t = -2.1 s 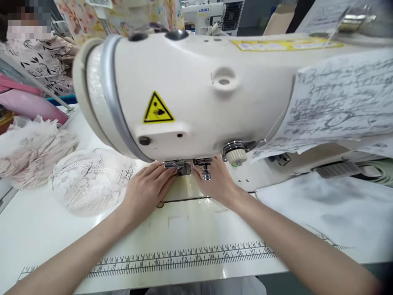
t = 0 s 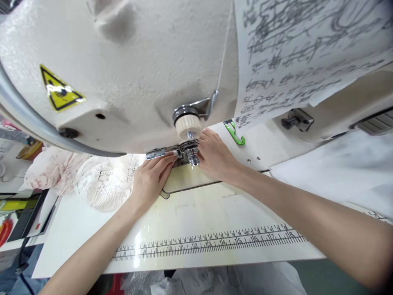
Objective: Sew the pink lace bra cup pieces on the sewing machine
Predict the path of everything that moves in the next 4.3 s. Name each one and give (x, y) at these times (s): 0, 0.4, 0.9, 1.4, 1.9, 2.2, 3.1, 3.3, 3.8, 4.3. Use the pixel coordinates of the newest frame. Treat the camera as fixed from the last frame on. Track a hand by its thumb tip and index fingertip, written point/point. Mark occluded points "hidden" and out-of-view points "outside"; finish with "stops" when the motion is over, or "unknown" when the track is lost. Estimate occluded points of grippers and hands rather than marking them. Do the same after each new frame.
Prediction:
left hand: (171, 163)/(175, 159) (174, 161)/(176, 161) (174, 159)/(174, 158) (176, 159)/(180, 158) (175, 155)/(171, 155) stops

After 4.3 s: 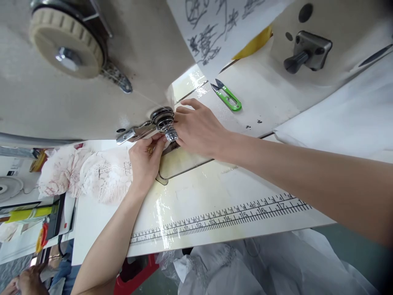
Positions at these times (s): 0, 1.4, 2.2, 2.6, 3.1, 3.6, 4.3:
green thread snips: (227, 95) (227, 95) (221, 97) (228, 93) (185, 151) (184, 150) (160, 169)
pink lace bra cup piece: hidden hidden (140, 140) (133, 150) (145, 158) (149, 164) (132, 243)
left hand: (164, 137)/(164, 138) (167, 144)/(166, 143) (139, 153)/(150, 152) (149, 170)/(154, 167) (150, 178)/(158, 177) (156, 180)/(161, 180) (135, 267)/(148, 266)
right hand: (179, 128)/(173, 135) (180, 123)/(174, 127) (209, 100)/(216, 97) (238, 103)/(222, 96) (193, 163)/(172, 152) (197, 159)/(173, 153) (153, 180)/(146, 172)

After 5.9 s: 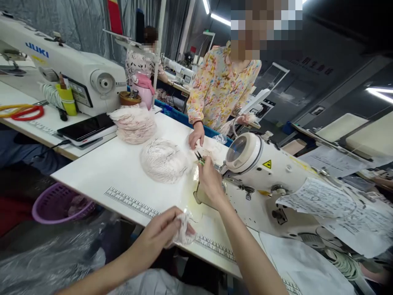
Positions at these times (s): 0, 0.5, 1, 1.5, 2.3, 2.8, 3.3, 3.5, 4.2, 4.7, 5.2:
green thread snips: (200, 159) (250, 271) outside (232, 287) outside outside outside outside outside outside outside
pink lace bra cup piece: (183, 229) (194, 271) (204, 289) outside outside outside outside outside outside outside outside
pink lace bra cup piece: (203, 157) (207, 168) hidden hidden hidden hidden hidden hidden hidden hidden hidden
left hand: (182, 220)/(188, 232) (189, 236)/(198, 235) (202, 271)/(204, 285) (208, 289)/outside (203, 279)/outside (203, 284)/outside (205, 292)/outside (203, 290)/outside (204, 291)/outside (205, 293)/outside (206, 289)/outside
right hand: (201, 165)/(200, 164) (225, 266)/(221, 268) outside/(229, 279) (215, 278)/(214, 292) outside/(217, 271) outside/(220, 273) outside/(219, 276) outside/(218, 277) outside/(218, 279) outside/(214, 283) outside

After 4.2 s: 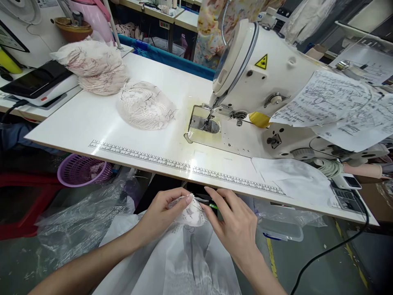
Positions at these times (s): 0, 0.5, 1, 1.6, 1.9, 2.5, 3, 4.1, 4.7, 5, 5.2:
green thread snips: (208, 202) (208, 204) (219, 206) (223, 209) (231, 205) (232, 240) (219, 208) (226, 211) (222, 212) (221, 211) (216, 207)
pink lace bra cup piece: (193, 212) (193, 215) (195, 213) (195, 212) (193, 212) (195, 214) (201, 217) (194, 215) (189, 222) stops
left hand: (193, 195)/(194, 207) (194, 196)/(192, 210) (194, 194)/(192, 209) (195, 195)/(183, 213) (192, 190)/(189, 205) (193, 196)/(200, 199) (199, 200)/(200, 196) (199, 202)/(198, 211) (199, 200)/(197, 207) stops
right hand: (206, 201)/(208, 188) (204, 204)/(205, 191) (207, 206)/(206, 201) (207, 199)/(203, 201) (212, 197)/(211, 198) (208, 217)/(200, 212) (202, 201)/(201, 190) (208, 202)/(208, 207) (206, 203)/(206, 209) (205, 202)/(204, 208) (206, 205)/(206, 197)

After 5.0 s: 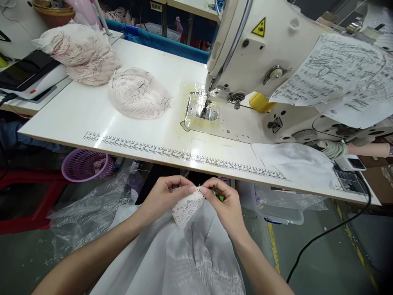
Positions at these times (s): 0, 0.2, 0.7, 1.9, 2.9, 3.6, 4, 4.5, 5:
green thread snips: (219, 194) (214, 191) (213, 195) (214, 191) (212, 193) (237, 184) (231, 203) (213, 195) (209, 198)
pink lace bra cup piece: (187, 206) (185, 205) (185, 209) (186, 206) (186, 206) (199, 199) (191, 194) (181, 211) (178, 212)
left hand: (197, 187)/(195, 193) (196, 185)/(194, 192) (198, 186)/(198, 194) (195, 188)/(194, 196) (195, 186)/(194, 194) (187, 203)/(185, 210) (173, 180)/(172, 186) (192, 201)/(190, 196) (189, 193)/(190, 198)
right hand: (203, 187)/(202, 193) (203, 190)/(203, 182) (202, 190)/(199, 186) (204, 189)/(204, 182) (210, 193)/(210, 183) (223, 178)/(219, 180) (220, 197)/(220, 198) (196, 194)/(198, 204) (197, 198)/(198, 192)

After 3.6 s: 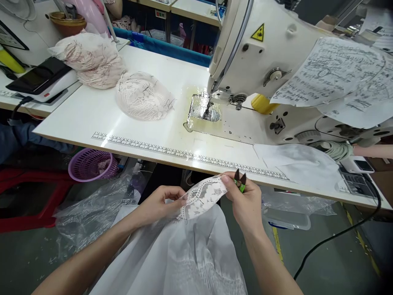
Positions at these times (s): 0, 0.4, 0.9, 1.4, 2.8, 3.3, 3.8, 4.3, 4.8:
green thread snips: (239, 183) (233, 203) (216, 193) (211, 196) (210, 198) (217, 203) (212, 197) (212, 199) (215, 199)
pink lace bra cup piece: (201, 197) (194, 192) (184, 209) (181, 210) (184, 211) (186, 213) stops
left hand: (189, 201)/(188, 208) (176, 178)/(176, 184) (194, 199)/(193, 194) (192, 190)/(192, 196) (196, 193)/(198, 198) (198, 194)/(198, 201) (196, 192)/(197, 199) (197, 191)/(197, 199) (198, 190)/(198, 198)
right hand: (225, 176)/(221, 179) (222, 196)/(223, 198) (198, 192)/(200, 202) (200, 196)/(200, 190) (205, 197)/(206, 189) (205, 201)/(205, 195) (208, 198)/(208, 187) stops

